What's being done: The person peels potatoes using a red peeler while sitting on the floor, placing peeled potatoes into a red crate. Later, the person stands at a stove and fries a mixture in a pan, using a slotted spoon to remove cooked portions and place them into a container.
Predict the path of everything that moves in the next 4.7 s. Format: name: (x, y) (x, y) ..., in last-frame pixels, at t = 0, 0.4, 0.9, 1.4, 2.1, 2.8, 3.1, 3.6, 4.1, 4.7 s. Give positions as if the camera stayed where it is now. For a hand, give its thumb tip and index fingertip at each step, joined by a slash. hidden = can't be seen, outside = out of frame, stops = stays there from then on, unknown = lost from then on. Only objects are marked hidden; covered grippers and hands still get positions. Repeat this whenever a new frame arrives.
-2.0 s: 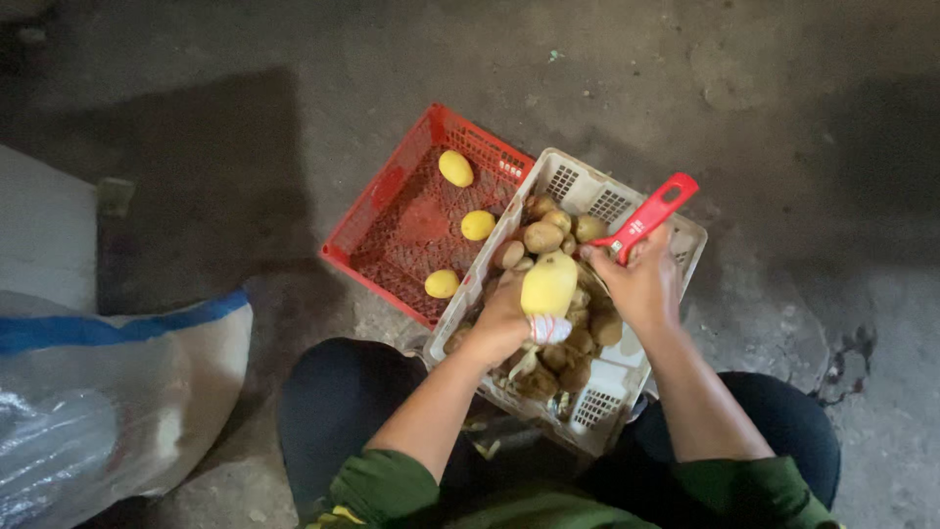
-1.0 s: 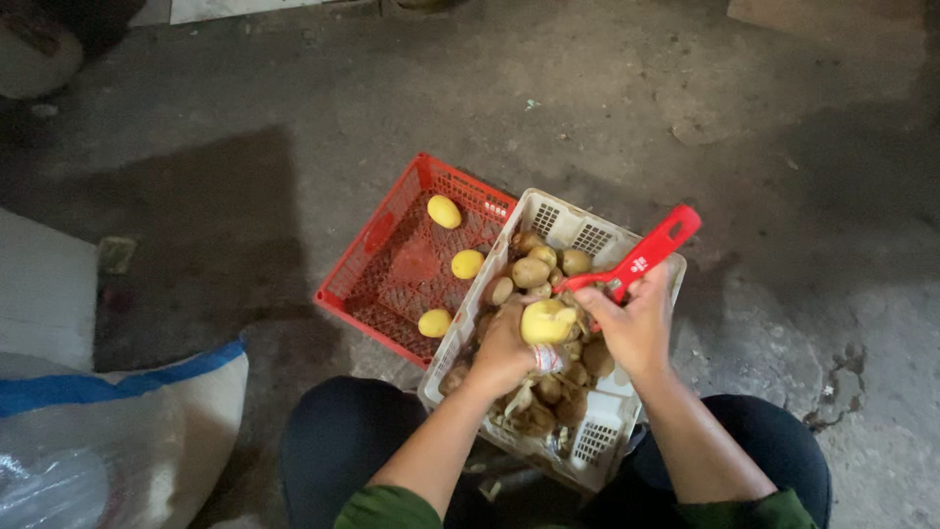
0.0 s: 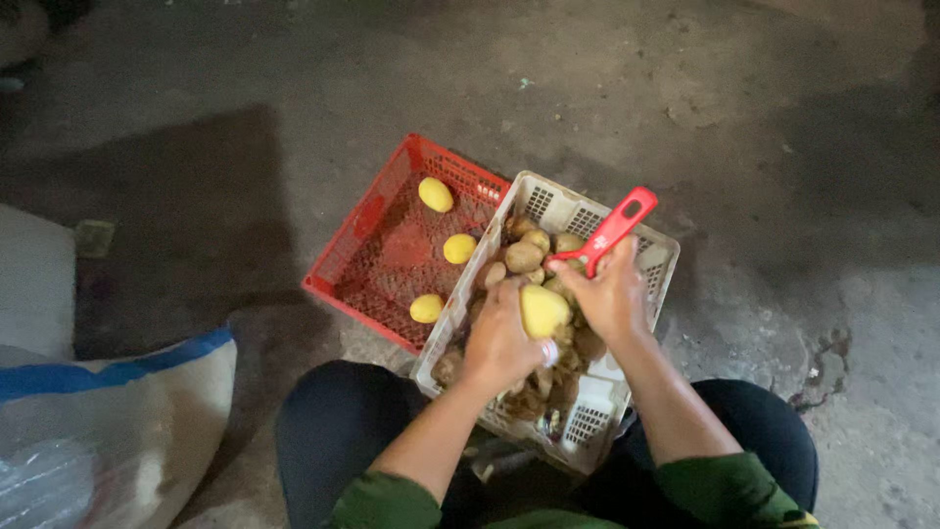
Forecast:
red peeler: (608, 232) (649, 233) (648, 236) (664, 248) (659, 254) (681, 253) (644, 263) (564, 284) (578, 245) (583, 222)
large peeled potato: (543, 309) (543, 320) (501, 287) (367, 304) stops
oblong potato: hidden hidden hidden hidden hidden (552, 315) (533, 306) (506, 302) (521, 326) (531, 330)
left hand: (549, 343)/(521, 280) (530, 318)/(550, 298) (516, 298)/(506, 274) (478, 289)/(479, 276) (516, 318)/(510, 292) (557, 288)/(556, 287) (519, 268)/(529, 271) (481, 285)/(504, 288) (491, 294)/(510, 296) (517, 286)/(529, 291)
right hand: (556, 273)/(611, 257) (597, 254)/(643, 242) (603, 260)/(645, 256) (630, 261)/(663, 260) (623, 275)/(652, 261) (637, 265)/(670, 263) (582, 288)/(616, 261) (493, 325)/(552, 282) (515, 273)/(564, 249) (518, 242)/(573, 226)

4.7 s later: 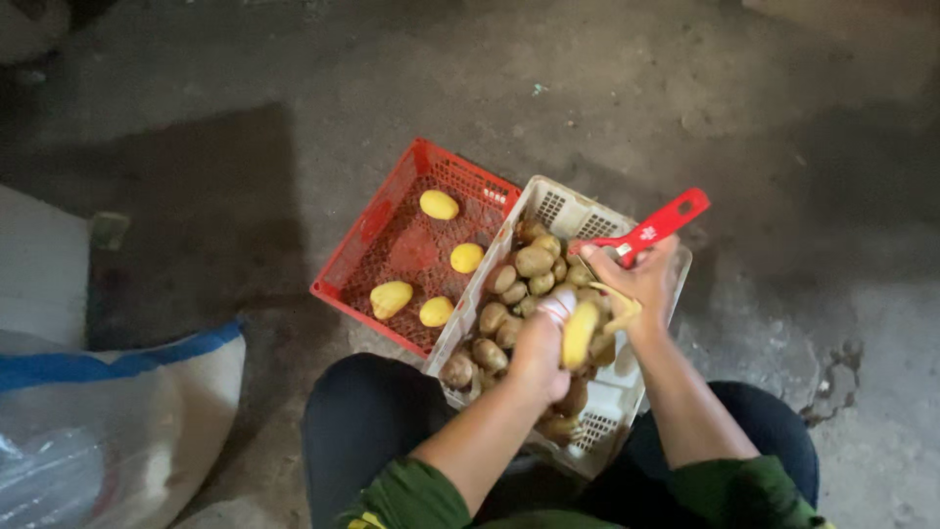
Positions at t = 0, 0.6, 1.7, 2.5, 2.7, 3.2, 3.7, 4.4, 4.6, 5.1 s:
red peeler: (648, 232) (625, 283) (627, 277) (645, 275) (627, 254) (602, 274) (617, 282) (645, 255) (662, 249) (614, 275)
oblong potato: (580, 332) (560, 310) (564, 311) (557, 309) (554, 320) (548, 303) (552, 306) (563, 321) (559, 319) (548, 304)
left hand: (570, 288)/(582, 295) (533, 287)/(565, 287) (540, 284)/(563, 288) (544, 275)/(562, 283) (541, 282)/(560, 287) (529, 285)/(551, 287) (530, 285)/(552, 286) (551, 290)/(571, 295) (546, 288)/(561, 289) (538, 287)/(557, 287)
right hand: (582, 245)/(635, 236) (563, 323)/(609, 279) (568, 311)/(615, 265) (579, 304)/(631, 270) (567, 281)/(621, 266) (550, 312)/(593, 287) (556, 317)/(605, 275) (575, 280)/(628, 261) (596, 262)/(654, 251) (553, 306)/(607, 271)

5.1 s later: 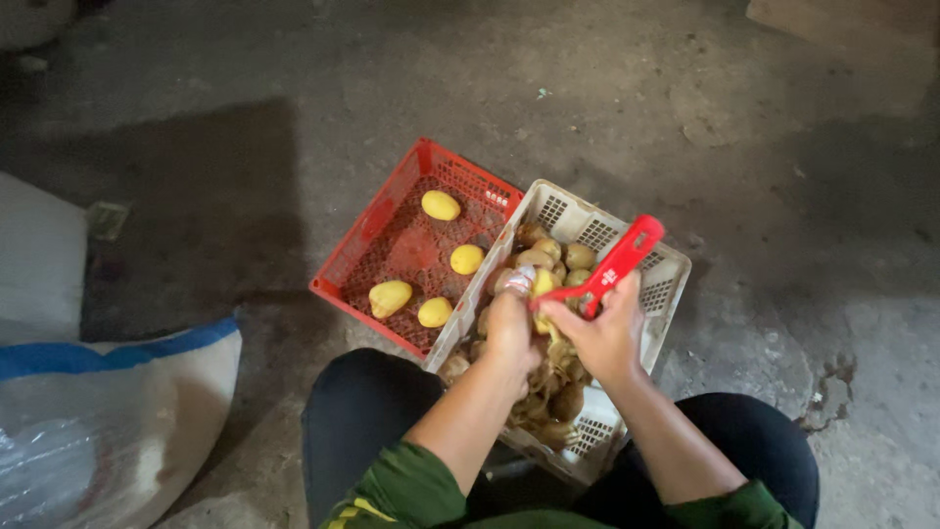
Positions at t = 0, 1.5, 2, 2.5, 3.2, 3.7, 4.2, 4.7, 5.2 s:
red peeler: (609, 269) (664, 241) (644, 257) (642, 251) (644, 252) (640, 247) (648, 238) (632, 241) (624, 242)
oblong potato: (543, 297) (575, 323) (576, 318) (574, 325) (570, 315) (562, 307) (552, 297) (560, 302) (560, 300)
left hand: (533, 279)/(552, 279) (560, 279)/(581, 296) (591, 362)/(578, 308) (574, 360)/(570, 301) (555, 330)/(556, 300) (572, 335)/(551, 291) (562, 310)/(555, 279) (578, 333)/(566, 293) (580, 328)/(570, 292)
right hand: (548, 299)/(603, 264) (607, 254)/(648, 243) (585, 281)/(627, 261) (589, 274)/(636, 260) (588, 273)/(634, 262) (589, 253)/(614, 248) (596, 260)/(638, 258) (582, 270)/(614, 247) (588, 260)/(604, 248)

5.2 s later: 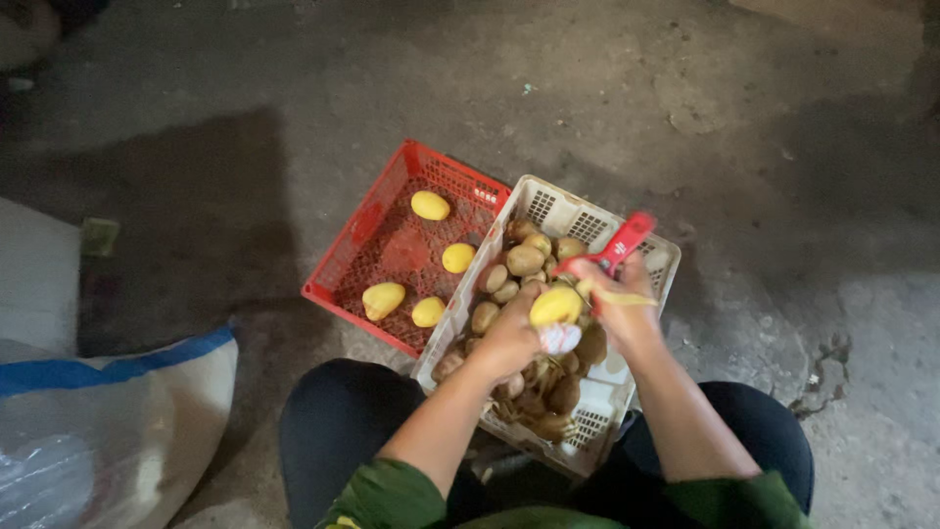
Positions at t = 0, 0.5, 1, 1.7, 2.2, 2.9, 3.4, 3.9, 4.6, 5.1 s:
red peeler: (617, 247) (611, 261) (631, 230) (628, 262) (640, 251) (625, 255) (670, 238) (607, 240) (522, 321) (495, 320)
oblong potato: (555, 307) (542, 300) (560, 319) (562, 313) (558, 314) (554, 313) (541, 311) (543, 303) (442, 276) (442, 276)
left hand: (576, 335)/(565, 298) (515, 270)/(549, 290) (538, 289)/(561, 302) (581, 338)/(589, 307) (550, 342)/(543, 298) (579, 345)/(549, 303) (535, 316)/(546, 286) (537, 308)/(541, 296) (525, 276)/(527, 286) (477, 334)/(484, 335)
right hand: (582, 266)/(598, 254) (556, 295)/(595, 256) (571, 251)/(624, 246) (583, 287)/(607, 255) (580, 277)/(623, 263) (587, 271)/(607, 267) (604, 246)/(650, 230) (570, 262)/(607, 252) (608, 295)/(580, 291) (543, 351)/(534, 330)

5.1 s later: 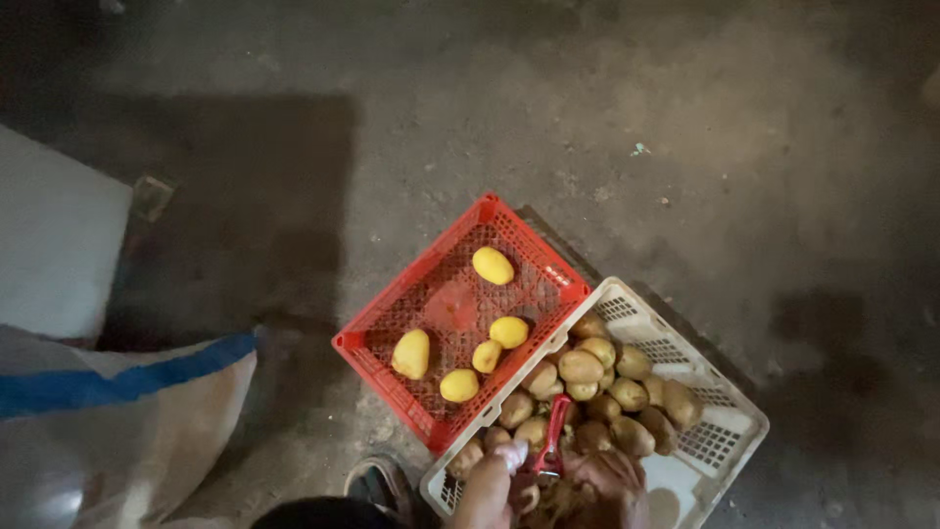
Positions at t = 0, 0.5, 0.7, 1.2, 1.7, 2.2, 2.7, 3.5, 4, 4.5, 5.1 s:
left hand: (518, 437)/(524, 439) (472, 486)/(497, 489) (430, 521)/(466, 516) outside unknown
right hand: (579, 473)/(576, 445) (522, 498)/(517, 484) outside outside outside outside outside unknown

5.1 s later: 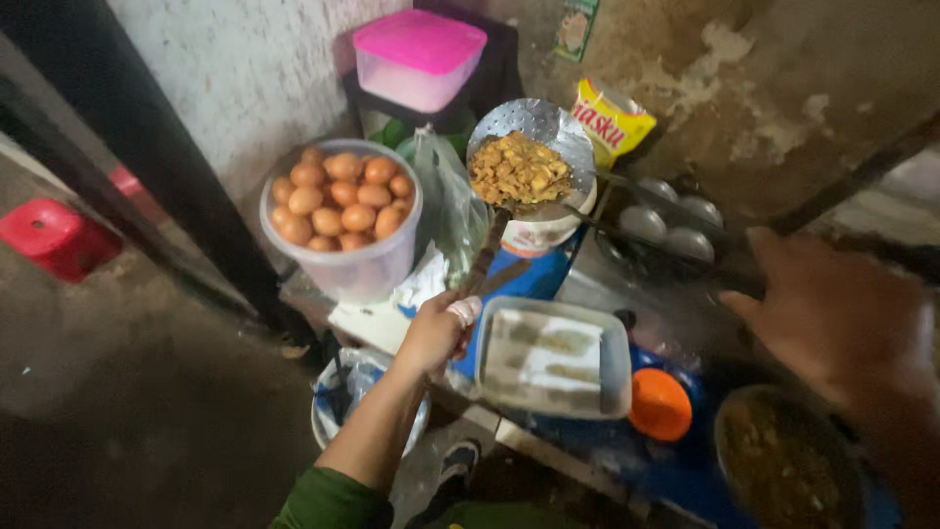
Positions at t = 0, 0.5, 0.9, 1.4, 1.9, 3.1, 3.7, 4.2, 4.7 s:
slotted spoon with wooden handle: (526, 162) (552, 342) (562, 365) (569, 347) (722, 363) outside outside outside outside
fried fritter: (519, 170) (544, 286) (576, 339) (575, 380) (588, 387) stops
black tongs: (661, 235) (631, 343) (646, 392) (662, 415) (719, 436) outside stops
black frying pan: (879, 303) (879, 303) (879, 303) (879, 303) (879, 303) outside outside outside outside
left hand: (474, 310)/(481, 307) (503, 416)/(500, 420) (500, 443)/(494, 427) (481, 442)/(477, 407) (562, 407)/(559, 418) outside outside outside outside
right hand: (729, 304)/(770, 240) (687, 420)/(692, 367) (700, 483)/(707, 429) (733, 498)/(752, 477) outside/(811, 528) outside outside outside outside

